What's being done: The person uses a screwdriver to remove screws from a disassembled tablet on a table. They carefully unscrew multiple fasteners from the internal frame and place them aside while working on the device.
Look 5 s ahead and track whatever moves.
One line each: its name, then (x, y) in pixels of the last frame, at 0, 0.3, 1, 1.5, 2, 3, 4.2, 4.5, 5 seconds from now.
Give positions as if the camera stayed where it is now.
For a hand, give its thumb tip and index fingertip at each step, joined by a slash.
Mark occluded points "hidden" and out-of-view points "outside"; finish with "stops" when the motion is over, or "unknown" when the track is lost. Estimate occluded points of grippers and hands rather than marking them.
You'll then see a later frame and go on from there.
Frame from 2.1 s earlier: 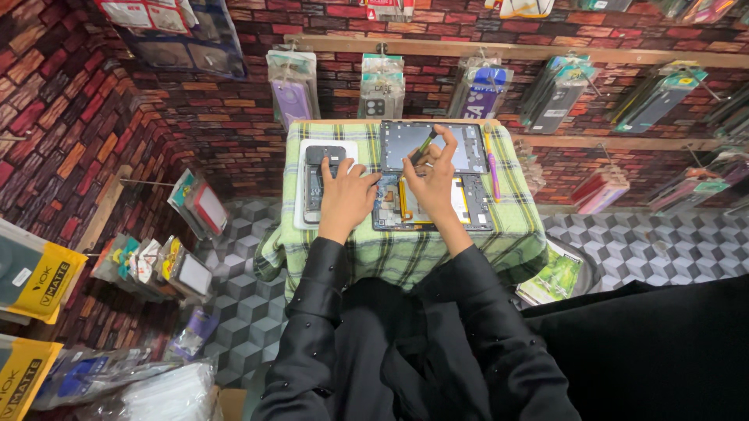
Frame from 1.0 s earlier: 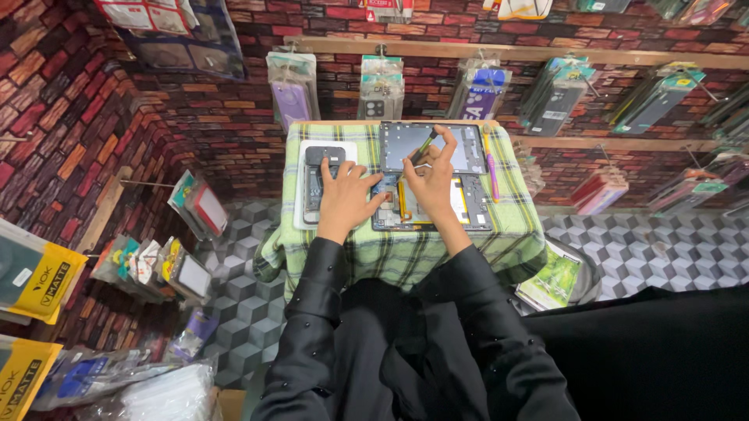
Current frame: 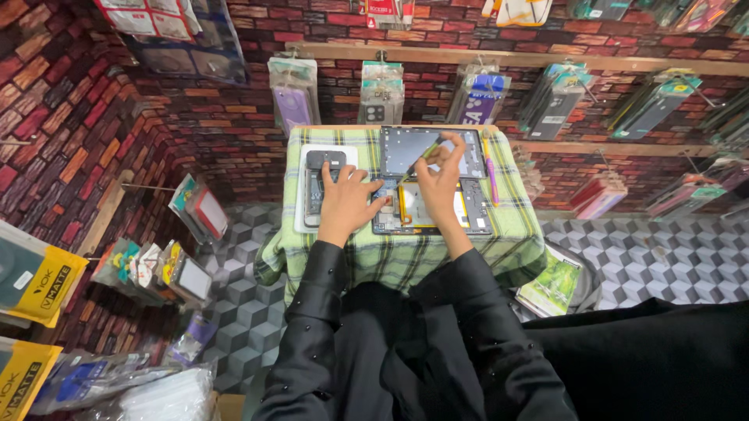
green and black precision screwdriver: (424, 158) (427, 158) (426, 157) (418, 156) (419, 154) (418, 155) (405, 153) (412, 158) (401, 160)
right hand: (420, 159)/(443, 133) (424, 158)/(448, 133) (422, 158)/(445, 133) (414, 159)/(435, 133) (415, 158)/(436, 132) (414, 158)/(434, 132) (396, 157)/(410, 131) (397, 160)/(420, 142) (391, 170)/(406, 144)

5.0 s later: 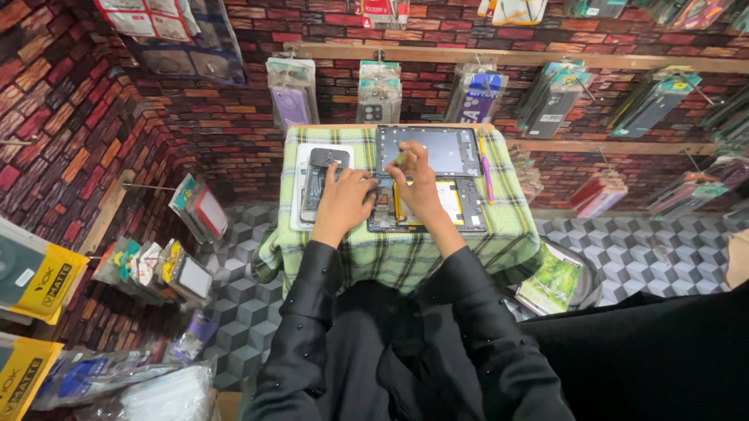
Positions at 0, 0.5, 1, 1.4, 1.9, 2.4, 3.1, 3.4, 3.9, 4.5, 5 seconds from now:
green and black precision screwdriver: (399, 160) (415, 159) (409, 154) (414, 154) (414, 154) (426, 150) (420, 151) (412, 159) (400, 169) stops
left hand: (373, 196)/(376, 185) (360, 177)/(361, 163) (374, 260)/(380, 227) (371, 271)/(379, 231) stops
right hand: (389, 170)/(404, 144) (397, 160)/(423, 137) (402, 167)/(417, 133) (403, 166)/(425, 133) (401, 167)/(428, 134) (418, 156)/(450, 136) (414, 159)/(442, 138) (410, 166)/(433, 140) (400, 181)/(416, 147) stops

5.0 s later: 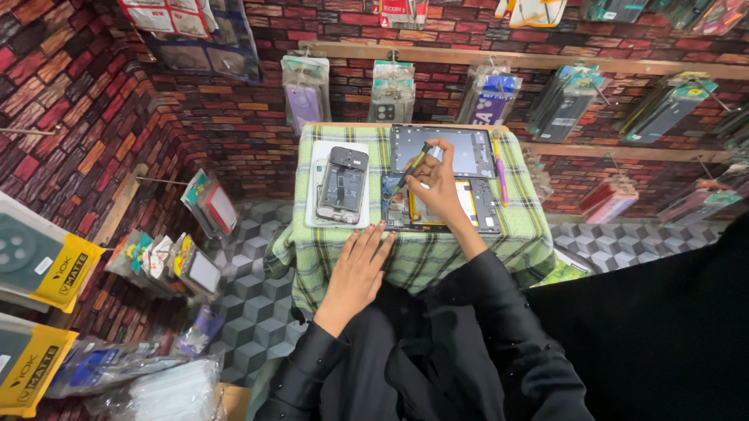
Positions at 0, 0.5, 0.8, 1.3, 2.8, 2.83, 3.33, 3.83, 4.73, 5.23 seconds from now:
green and black precision screwdriver: (413, 166) (412, 165) (402, 168) (389, 165) (432, 148) (439, 146) (463, 151) (461, 150) (418, 160) (425, 157)
right hand: (408, 178)/(428, 145) (392, 180)/(417, 147) (391, 180)/(409, 150) (383, 175)/(396, 147) (418, 157)/(449, 130) (424, 154)/(457, 130) (448, 157)/(486, 137) (445, 155)/(484, 137) (409, 171)/(434, 138) (416, 168)/(441, 135)

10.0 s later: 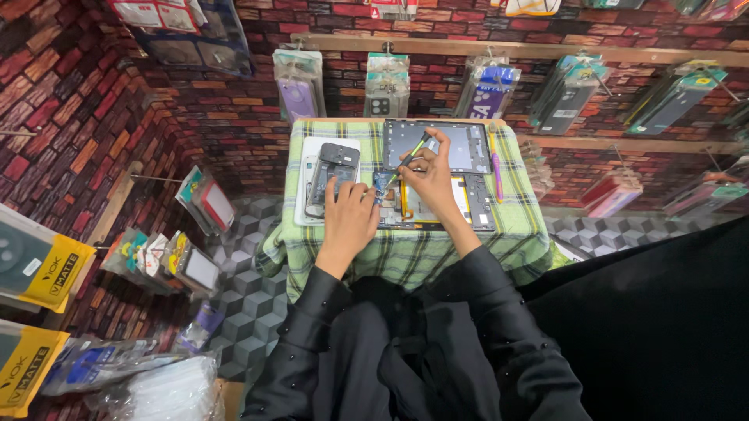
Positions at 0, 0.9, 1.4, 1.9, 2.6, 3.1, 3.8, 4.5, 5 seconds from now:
green and black precision screwdriver: (411, 154) (410, 156) (411, 155) (405, 153) (410, 152) (407, 156) (388, 152) (387, 147) (381, 156)
left hand: (377, 207)/(373, 189) (376, 208)/(378, 188) (376, 207)/(377, 188) (376, 208)/(377, 190) (377, 207)/(377, 187) (378, 235)/(379, 210) (375, 254)/(376, 217) (373, 266)/(377, 220) (370, 265)/(378, 221)
right hand: (401, 168)/(425, 131) (400, 169)/(423, 133) (401, 168)/(424, 132) (395, 174)/(416, 131) (400, 172)/(424, 129) (398, 174)/(421, 132) (382, 164)/(390, 134) (377, 161)/(395, 128) (368, 169)/(383, 137)

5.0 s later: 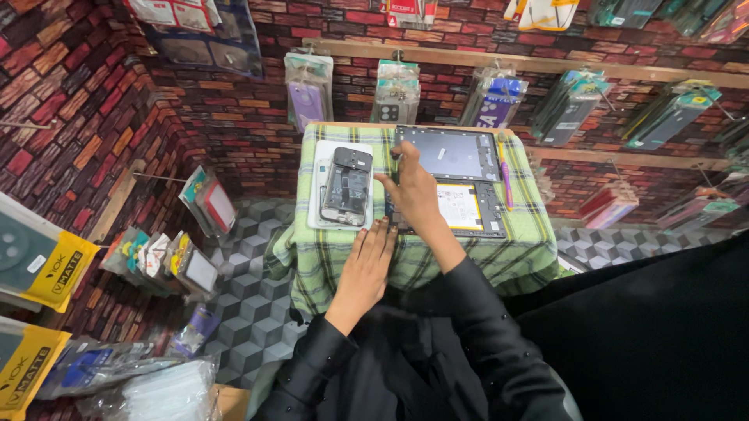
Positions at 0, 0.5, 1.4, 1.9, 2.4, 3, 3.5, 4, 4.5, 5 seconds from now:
green and black precision screwdriver: (396, 164) (398, 164) (465, 171) (456, 172) (446, 169) (448, 173) (430, 182) (436, 179) (418, 187) (421, 184)
right hand: (382, 176)/(399, 146) (387, 175)/(405, 144) (454, 172)/(488, 165) (448, 174)/(477, 166) (441, 172)/(470, 164) (446, 174)/(472, 164) (429, 182)/(450, 162) (438, 179)/(459, 162) (422, 192)/(434, 165) (423, 190)/(437, 163)

